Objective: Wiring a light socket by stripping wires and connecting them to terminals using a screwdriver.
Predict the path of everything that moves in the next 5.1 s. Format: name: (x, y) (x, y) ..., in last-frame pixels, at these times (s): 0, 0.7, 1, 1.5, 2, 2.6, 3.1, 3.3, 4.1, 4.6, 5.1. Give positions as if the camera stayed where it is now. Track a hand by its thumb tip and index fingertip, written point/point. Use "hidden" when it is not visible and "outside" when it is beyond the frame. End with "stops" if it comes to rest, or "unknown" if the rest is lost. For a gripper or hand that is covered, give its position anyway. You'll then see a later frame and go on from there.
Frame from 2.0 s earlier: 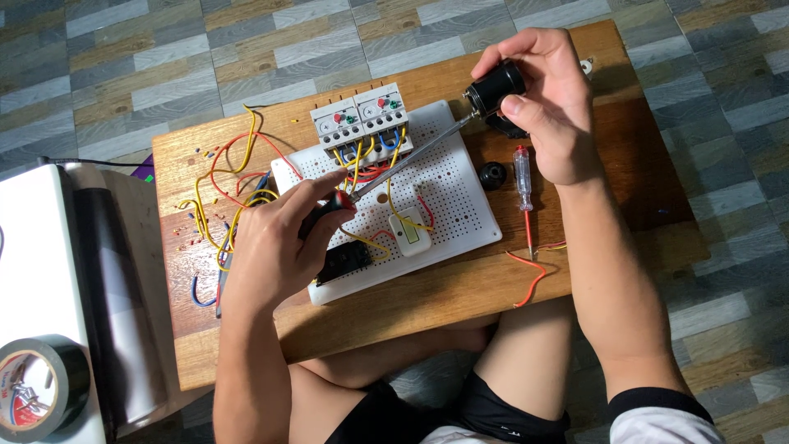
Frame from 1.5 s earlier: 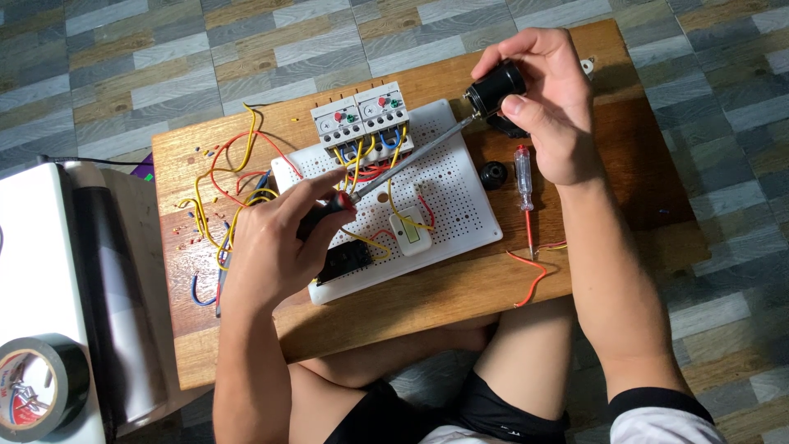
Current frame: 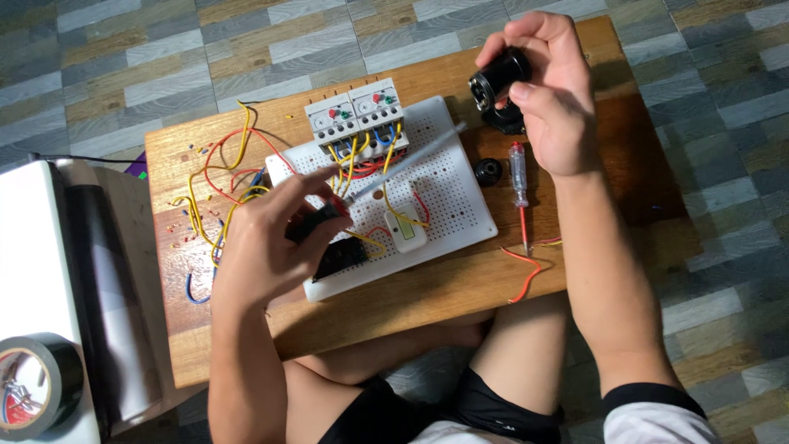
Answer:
green and red handled screwdriver: (370, 189) (476, 201) (484, 174) (503, 170) (507, 189) stops
black light socket: (499, 78) (528, 52) (526, 56) (515, 61) (486, 75) (447, 109) (452, 110) (452, 105) (451, 111) (456, 98) (455, 127)
short yellow wire: (385, 181) (385, 181) (385, 181) (385, 181) (385, 181) (385, 181) (385, 181) (385, 181) (385, 181) (385, 181) (390, 151)
left hand: (341, 219)/(342, 176) (472, 258)/(486, 214) (494, 222)/(484, 172) (525, 215)/(509, 168) (492, 306)/(489, 256) (358, 336)/(359, 322) (416, 301)/(417, 282) (411, 302)/(412, 287) (416, 307)/(419, 291) (411, 228)/(403, 243) (431, 206)/(435, 207)
right hand: (515, 93)/(514, 39) (539, 56)/(556, 9) (534, 61)/(547, 15) (526, 68)/(532, 29) (501, 81)/(497, 47) (445, 116)/(448, 89) (447, 115)/(445, 93) (448, 101)/(449, 88) (449, 105)/(450, 98) (461, 91)/(451, 87) (467, 103)/(446, 113)

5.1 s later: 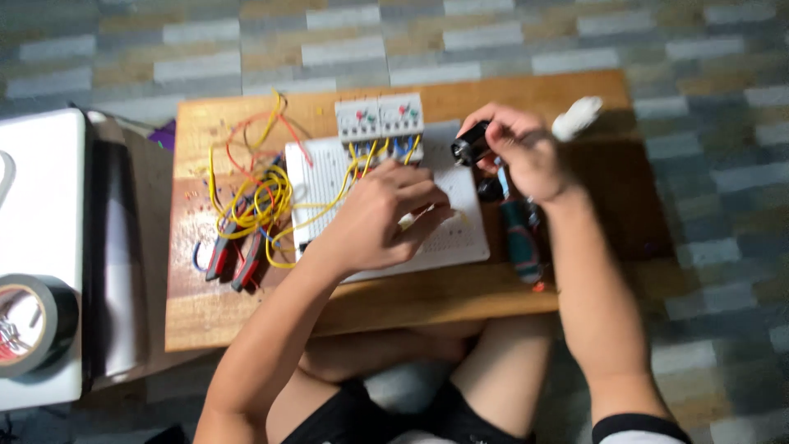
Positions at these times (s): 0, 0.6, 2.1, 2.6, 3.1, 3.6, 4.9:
black light socket: (473, 143) (485, 160) (475, 174) (465, 159) (469, 157) (464, 168) (460, 151)
short yellow wire: (413, 154) (418, 186) (427, 178) (426, 177) (419, 175) stops
left hand: (443, 209)/(446, 211) (422, 193)/(420, 197) (421, 175)/(428, 178) (425, 180)/(425, 179) (418, 177)/(418, 184) stops
right hand: (489, 123)/(466, 130) (498, 130)/(471, 148) (493, 136)/(463, 173) (486, 146)/(451, 145) (471, 185)/(482, 143) (468, 193)/(474, 155) (458, 178)/(460, 135)

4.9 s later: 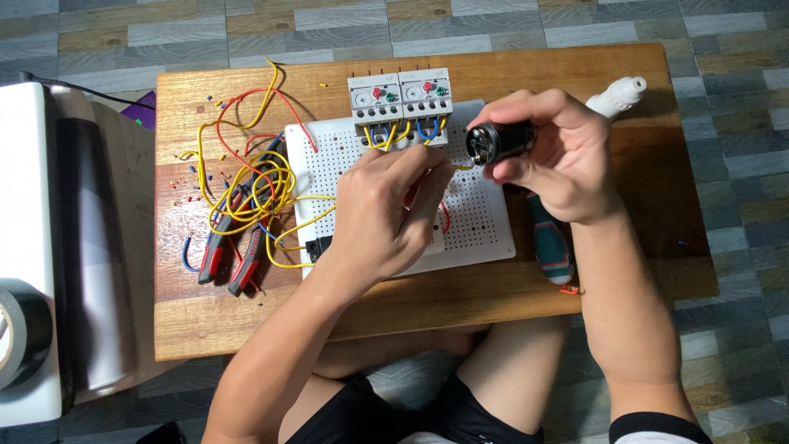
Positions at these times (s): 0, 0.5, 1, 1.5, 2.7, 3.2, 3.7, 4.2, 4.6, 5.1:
black light socket: (498, 141) (485, 153) stops
short yellow wire: (446, 165) (444, 166) (432, 159) (426, 159) (417, 158) (416, 158) (423, 144) (414, 146) (412, 147) (407, 148)
left hand: (444, 171)/(442, 179) (447, 171)/(435, 188) (439, 178)/(437, 191) (441, 180)/(434, 193) (444, 183)/(431, 195) (439, 183)/(429, 197) (437, 171)/(424, 189) (430, 164)/(445, 165) (416, 169)/(439, 166) (423, 158)/(433, 171)
right hand: (495, 173)/(498, 121) (492, 181)/(510, 146) (488, 180)/(509, 141) (483, 184)/(503, 143) (490, 182)/(512, 139) (487, 184)/(513, 139) (468, 177)/(484, 138) (477, 184)/(486, 134) (472, 177)/(487, 138) (479, 178)/(482, 131)

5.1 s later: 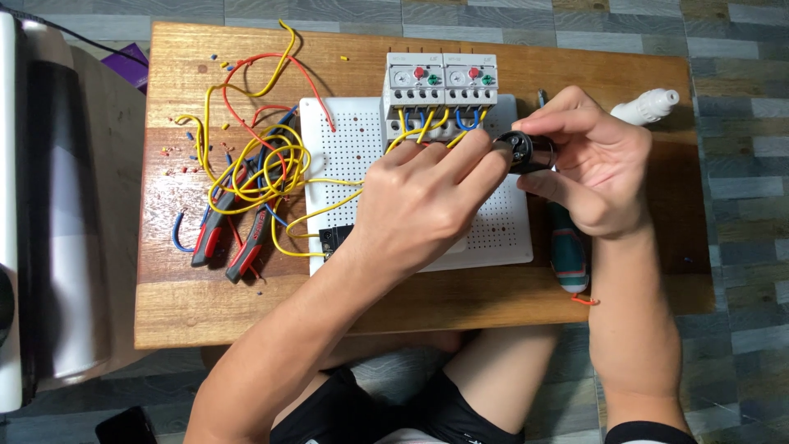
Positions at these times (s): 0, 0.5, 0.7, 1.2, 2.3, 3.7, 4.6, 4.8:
black light socket: (525, 153) (525, 144) (525, 142) (528, 151) (521, 140) (557, 224) (545, 225) (545, 225)
short yellow wire: (461, 138) (476, 125) (474, 123) (476, 122) (473, 126) (470, 162) (488, 182) (498, 182)
left hand: (479, 151)/(485, 166) (457, 161)/(483, 153) (466, 162)/(480, 159) (461, 165)/(487, 159) (488, 151)/(487, 154) (485, 163)/(494, 159) (493, 190)/(495, 193) (493, 187)/(495, 192)
right hand: (520, 178)/(531, 127) (513, 169)/(537, 135) (510, 163)/(545, 138) (502, 155)/(544, 147) (501, 147)/(515, 99) (527, 217)/(563, 207) (199, 253)/(208, 246) (204, 259)/(215, 257)

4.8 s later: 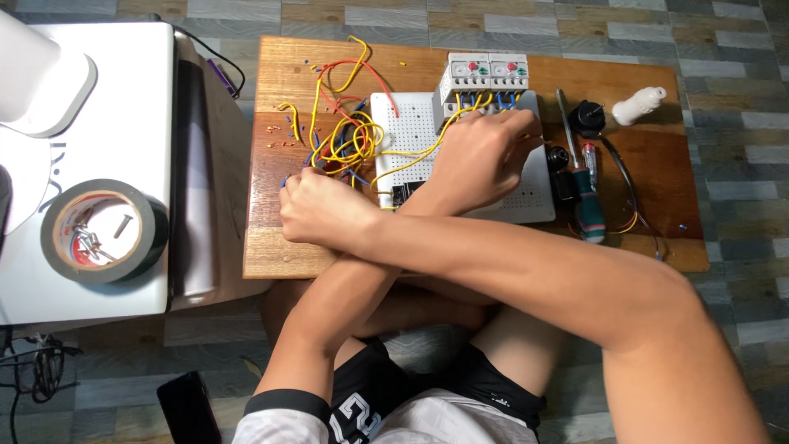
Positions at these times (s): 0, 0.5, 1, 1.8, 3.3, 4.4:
red and black needle-nose pliers: (327, 160) (298, 119) (631, 131) (527, 119) (636, 144) (630, 147)
short yellow wire: (533, 136) (530, 139) (527, 142) (531, 112) (516, 132) (516, 131)
left hand: (529, 139)/(531, 142) (518, 167)/(511, 153) (558, 153)/(554, 137) (529, 102)/(514, 106) (536, 135)/(527, 143) (535, 134)/(527, 141)
right hand: (294, 208)/(301, 208) (296, 161)/(247, 97) (730, 180)/(711, 162) (551, 187)/(531, 185) (679, 129)/(693, 98) (682, 130)/(690, 130)

